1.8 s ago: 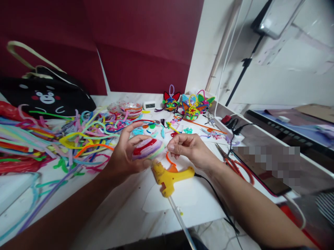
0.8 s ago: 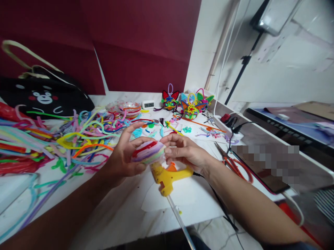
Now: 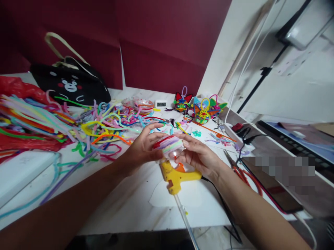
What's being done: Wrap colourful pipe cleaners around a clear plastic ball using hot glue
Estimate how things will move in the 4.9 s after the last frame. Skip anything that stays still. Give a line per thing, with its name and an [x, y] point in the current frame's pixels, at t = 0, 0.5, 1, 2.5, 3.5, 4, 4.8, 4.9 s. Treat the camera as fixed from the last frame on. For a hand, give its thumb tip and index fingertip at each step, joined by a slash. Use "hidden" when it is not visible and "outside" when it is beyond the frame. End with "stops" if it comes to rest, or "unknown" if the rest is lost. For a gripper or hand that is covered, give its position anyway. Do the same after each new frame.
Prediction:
clear plastic ball wrapped in pipe cleaners: [170, 147] [168, 144] [170, 140] [160, 143] stops
left hand: [164, 153]/[163, 127] [164, 150]/[163, 133] [169, 148]/[165, 130] [166, 155]/[160, 128] [170, 159]/[159, 125] [169, 154]/[160, 127] stops
right hand: [182, 143]/[175, 136] [181, 141]/[175, 139] [177, 143]/[177, 132] [173, 153]/[173, 154] [170, 154]/[176, 143] [171, 153]/[175, 142] [171, 151]/[178, 138] [171, 152]/[179, 137]

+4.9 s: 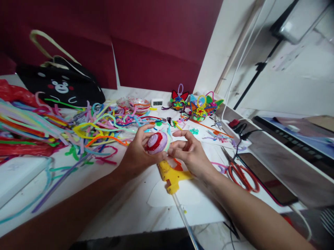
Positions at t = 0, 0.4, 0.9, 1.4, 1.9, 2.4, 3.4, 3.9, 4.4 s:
clear plastic ball wrapped in pipe cleaners: [158, 143] [158, 142] [152, 134] [147, 129] [142, 126] [138, 125] [154, 138] [154, 142] [149, 129]
yellow hot glue gun: [171, 177] [171, 177] [171, 177] [168, 176] [181, 152] [179, 144] [180, 142] [198, 126] [199, 134]
white paper sheet: [175, 194] [175, 194] [175, 194] [175, 194] [172, 177] [171, 162] [175, 164] [178, 158] [180, 180]
left hand: [168, 154]/[154, 127] [168, 156]/[152, 125] [163, 141]/[148, 122] [152, 134]/[144, 120] [147, 129]/[139, 118] [122, 115]/[140, 115] [148, 131]/[153, 126] [150, 134]/[154, 124] [155, 140]/[143, 113]
right hand: [168, 151]/[176, 137] [168, 151]/[182, 137] [182, 157]/[181, 155] [185, 181]/[168, 168] [186, 162]/[183, 154] [183, 150]/[182, 144] [184, 150]/[182, 143] [196, 137]/[197, 131] [190, 148]/[183, 144]

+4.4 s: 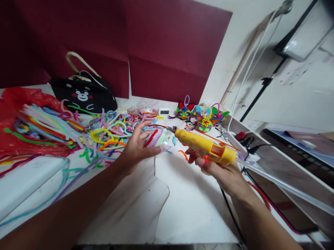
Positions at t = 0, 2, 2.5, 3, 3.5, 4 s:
yellow hot glue gun: [205, 146] [196, 155] stops
right hand: [196, 159]/[189, 154] [194, 168]/[191, 167] [196, 170]/[190, 162] [194, 169]/[189, 164] [194, 169]/[190, 164] [193, 166]/[192, 170]

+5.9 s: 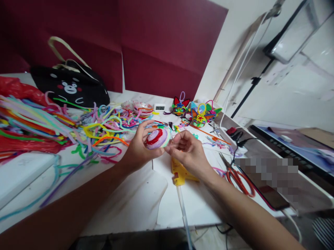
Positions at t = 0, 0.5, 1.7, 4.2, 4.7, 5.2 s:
light blue pipe cleaner: [55, 178] [55, 178] [55, 178] [61, 111] [218, 103] [189, 126]
left hand: [165, 150]/[154, 122] [165, 150]/[152, 121] [167, 154]/[157, 129] unknown
right hand: [164, 149]/[175, 143] [166, 148]/[179, 139] [167, 150]/[181, 143] outside [206, 103]/[201, 100] [188, 132]/[186, 133]

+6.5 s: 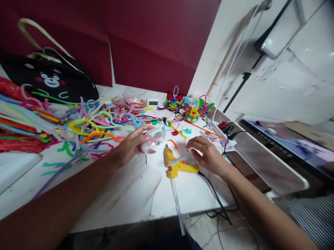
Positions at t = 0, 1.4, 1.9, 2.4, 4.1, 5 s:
clear plastic ball wrapped in pipe cleaners: [153, 140] [144, 132] [140, 129] [143, 132] [164, 155] [151, 137]
yellow hot glue gun: [172, 165] [171, 165] [166, 169] [174, 145] [185, 125] [187, 139]
white paper sheet: [177, 187] [177, 187] [163, 186] [181, 173] [174, 171] [174, 171]
left hand: [153, 137]/[155, 129] [136, 121]/[152, 125] [131, 119]/[146, 122] [134, 121]/[148, 123] [161, 152]/[165, 142] [153, 139]/[149, 130]
right hand: [193, 150]/[185, 149] [180, 172]/[173, 160] [176, 176]/[168, 166] [174, 155]/[176, 148] [191, 136]/[183, 134] [192, 151]/[187, 154]

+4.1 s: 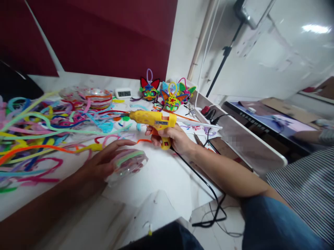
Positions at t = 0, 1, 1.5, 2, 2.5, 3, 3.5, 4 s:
clear plastic ball wrapped in pipe cleaners: [128, 164] [108, 143] [108, 146] [108, 148] [108, 151] [107, 152] [101, 153] [98, 154]
yellow hot glue gun: [154, 119] [157, 137] [148, 137] [149, 140] [150, 139] [152, 139] [154, 142] [155, 142]
left hand: [120, 164]/[132, 145] [108, 147]/[108, 133] unknown
right hand: [160, 134]/[151, 132] [163, 153]/[158, 158] [157, 153]/[148, 156] [158, 157]/[159, 161] [161, 156]/[159, 161] [157, 153]/[154, 158] [155, 153]/[148, 159] [157, 151]/[147, 159]

